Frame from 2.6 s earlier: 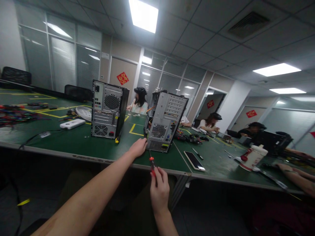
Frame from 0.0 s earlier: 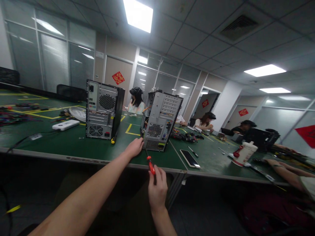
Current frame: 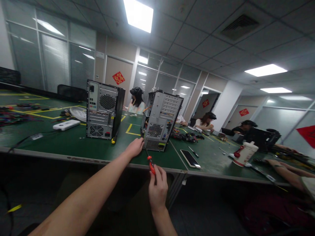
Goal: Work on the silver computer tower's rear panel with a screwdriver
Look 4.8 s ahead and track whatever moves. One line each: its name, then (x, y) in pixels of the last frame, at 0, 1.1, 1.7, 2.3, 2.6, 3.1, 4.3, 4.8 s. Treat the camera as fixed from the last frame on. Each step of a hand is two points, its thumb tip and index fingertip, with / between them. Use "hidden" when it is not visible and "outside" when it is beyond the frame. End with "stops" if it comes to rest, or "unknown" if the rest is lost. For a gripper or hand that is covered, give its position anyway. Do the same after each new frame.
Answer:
right hand: (153, 173)/(154, 165) (149, 173)/(152, 167) (150, 172)/(153, 167) (150, 173)/(149, 163) (149, 172)/(150, 163) (149, 168)/(152, 164) (156, 162)/(152, 168) (149, 165)/(149, 161)

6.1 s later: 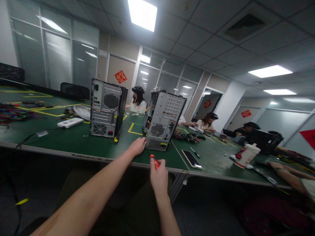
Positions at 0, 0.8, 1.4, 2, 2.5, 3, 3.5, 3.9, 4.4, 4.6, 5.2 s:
right hand: (154, 160)/(155, 163) (154, 171)/(153, 164) (153, 169)/(153, 165) (151, 167)/(152, 166) (149, 172)/(151, 166) (152, 174)/(152, 165) (154, 175)/(152, 166) (152, 174)/(153, 166) (152, 173)/(154, 167) (153, 174)/(152, 166) (152, 173)/(153, 170)

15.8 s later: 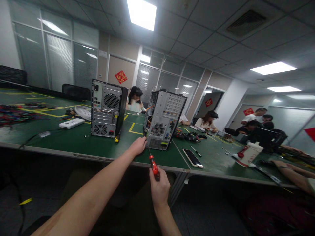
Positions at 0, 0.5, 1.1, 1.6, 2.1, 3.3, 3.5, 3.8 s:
right hand: (152, 170)/(155, 167) (155, 167)/(155, 172) (153, 171)/(154, 165) (153, 170)/(156, 167) (151, 168)/(153, 163) (154, 157)/(154, 162) (158, 157)/(155, 165) (160, 158)/(153, 164)

